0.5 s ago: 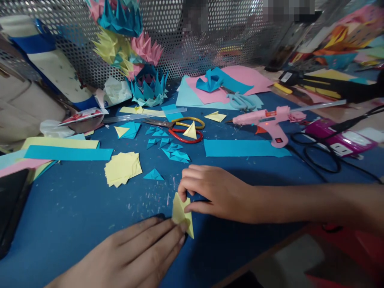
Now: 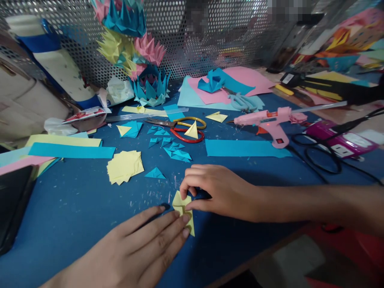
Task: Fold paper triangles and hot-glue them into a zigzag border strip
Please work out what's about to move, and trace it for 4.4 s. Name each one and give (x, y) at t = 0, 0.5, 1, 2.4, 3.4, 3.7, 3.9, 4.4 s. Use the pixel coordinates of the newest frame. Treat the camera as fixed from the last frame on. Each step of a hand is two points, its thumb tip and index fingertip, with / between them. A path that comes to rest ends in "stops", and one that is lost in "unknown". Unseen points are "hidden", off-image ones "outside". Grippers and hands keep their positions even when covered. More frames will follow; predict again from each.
left hand: (167, 261)/(189, 236) (181, 284)/(188, 229) (172, 279)/(185, 231) (181, 280)/(190, 228) outside/(193, 230) outside/(188, 226) outside/(187, 227) outside/(190, 226)
right hand: (184, 204)/(185, 199) (183, 204)/(188, 200) (183, 201)/(187, 199) (187, 199)/(191, 200) (193, 208)/(193, 208) (196, 210)/(196, 209) stops

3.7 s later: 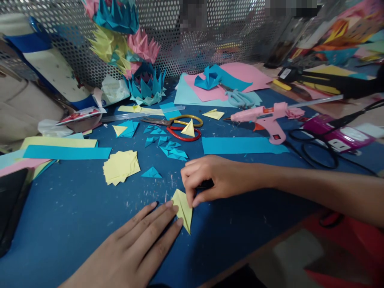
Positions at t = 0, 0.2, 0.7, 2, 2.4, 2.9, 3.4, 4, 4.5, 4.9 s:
left hand: outside/(184, 225) outside/(182, 226) outside/(186, 225) outside/(188, 230) outside/(187, 233) outside/(190, 238) outside/(187, 234) outside/(188, 235) (169, 274)/(190, 237) (167, 274)/(188, 231)
right hand: (192, 208)/(192, 208) (192, 207)/(192, 208) (192, 209)/(191, 209) (201, 219)/(195, 221) (200, 219)/(196, 221) (200, 219)/(194, 221) (201, 218)/(195, 220) (200, 219)/(195, 221) (200, 221)/(195, 221) (200, 225)/(194, 220)

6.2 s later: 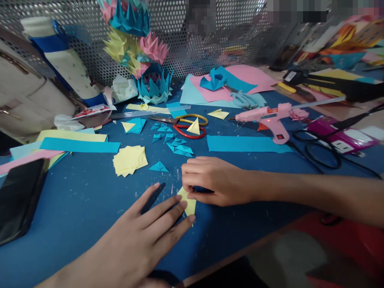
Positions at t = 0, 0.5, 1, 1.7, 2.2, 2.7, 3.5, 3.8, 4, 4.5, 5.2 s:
left hand: outside/(196, 219) outside/(195, 226) outside/(195, 223) outside/(197, 228) outside/(195, 228) outside/(194, 224) outside/(197, 223) outside/(195, 221) outside/(196, 217) outside/(193, 214) outside/(187, 216)
right hand: (186, 195)/(192, 193) (186, 196)/(191, 192) (210, 220)/(197, 213) (209, 234)/(190, 221) (187, 199)/(172, 191) (191, 201)/(190, 191) (189, 203)/(182, 188) (191, 194)/(179, 191) (186, 189)/(178, 188) (189, 197)/(184, 196) (192, 197)/(202, 194)

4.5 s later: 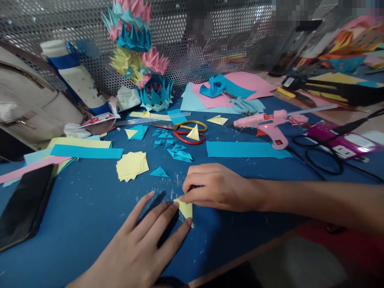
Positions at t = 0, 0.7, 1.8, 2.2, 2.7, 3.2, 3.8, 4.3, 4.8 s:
left hand: outside/(191, 220) outside/(186, 221) outside/(187, 220) outside/(186, 213) outside/(193, 217) outside/(198, 219) outside/(197, 219) outside/(195, 222) outside/(196, 219)
right hand: (187, 202)/(183, 201) (190, 202)/(200, 199) (190, 201)/(183, 196) (185, 199)/(189, 197) (198, 204)/(198, 205) (190, 201)/(194, 199) stops

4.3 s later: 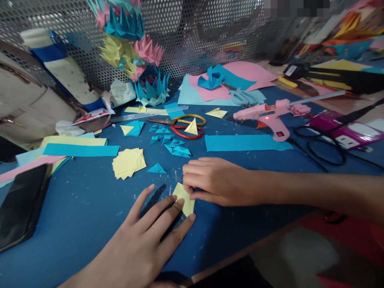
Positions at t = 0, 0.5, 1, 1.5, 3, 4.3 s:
left hand: outside/(195, 218) outside/(196, 215) outside/(195, 219) (189, 272)/(196, 218) outside/(198, 231) outside/(190, 213)
right hand: (188, 197)/(192, 193) (187, 197)/(192, 193) (189, 196)/(190, 192) (216, 224)/(195, 214) (188, 186)/(201, 191) (194, 195)/(196, 193)

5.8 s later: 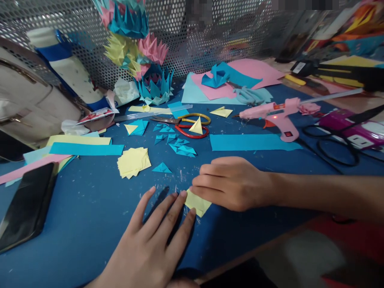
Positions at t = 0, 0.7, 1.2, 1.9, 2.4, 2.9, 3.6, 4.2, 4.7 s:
left hand: outside/(195, 213) outside/(195, 213) outside/(195, 213) outside/(199, 216) outside/(196, 218) outside/(196, 218) outside/(195, 213) (194, 266)/(188, 207) (192, 279)/(192, 209)
right hand: (201, 188)/(196, 189) (201, 181)/(194, 187) (202, 189)/(199, 190) (193, 185)/(199, 184) (190, 197)/(183, 199) (190, 194)/(180, 199) (199, 187)/(198, 187) (191, 193)/(195, 194) (200, 199)/(207, 196)

